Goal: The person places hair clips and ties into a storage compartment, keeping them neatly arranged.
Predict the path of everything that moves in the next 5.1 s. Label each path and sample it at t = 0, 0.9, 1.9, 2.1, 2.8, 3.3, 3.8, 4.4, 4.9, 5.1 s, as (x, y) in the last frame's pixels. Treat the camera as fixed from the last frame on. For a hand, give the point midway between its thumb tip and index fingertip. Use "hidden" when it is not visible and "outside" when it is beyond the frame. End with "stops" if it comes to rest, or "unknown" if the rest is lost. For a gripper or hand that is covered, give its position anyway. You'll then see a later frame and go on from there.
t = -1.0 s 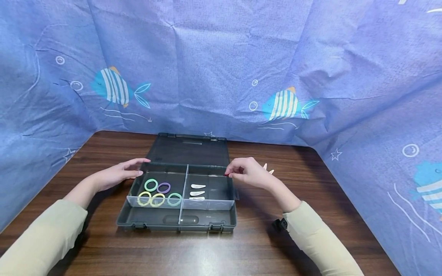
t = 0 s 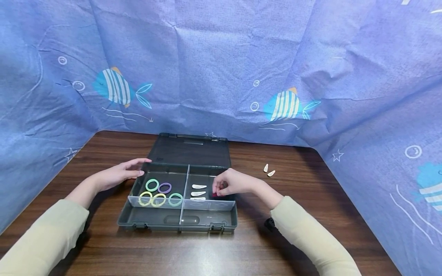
right hand: (215, 195) (217, 200) (232, 184) (241, 178) (264, 168) (271, 172) stops

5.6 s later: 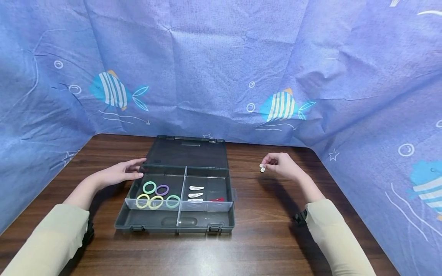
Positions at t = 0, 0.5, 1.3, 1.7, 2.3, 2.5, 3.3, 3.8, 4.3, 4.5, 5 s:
white hair clip: (263, 166) (257, 162) (237, 166) (226, 171) (218, 182) (217, 186) (215, 194) stops
right hand: (264, 167) (256, 162) (235, 165) (224, 171) (214, 182) (212, 187) (211, 194) (211, 195) (211, 193) (212, 191) (221, 185)

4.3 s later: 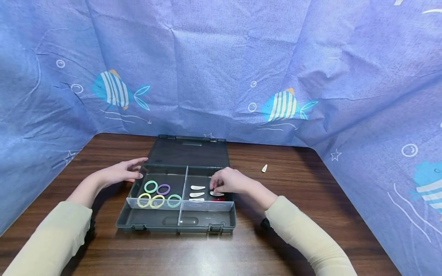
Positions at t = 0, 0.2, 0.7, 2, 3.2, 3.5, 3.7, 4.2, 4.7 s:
right hand: (212, 192) (214, 191) (222, 184) (255, 167) (263, 170) (262, 170) (262, 170) (263, 171) (261, 174)

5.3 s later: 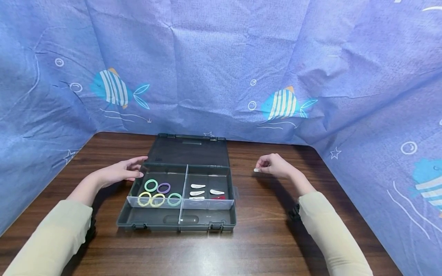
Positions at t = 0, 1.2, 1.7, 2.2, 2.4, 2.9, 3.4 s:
white hair clip: (257, 170) (233, 166) (220, 175) (218, 181) (218, 182) (217, 185) (217, 186)
right hand: (259, 171) (234, 167) (220, 176) (215, 180) (215, 182) (215, 186) (215, 186)

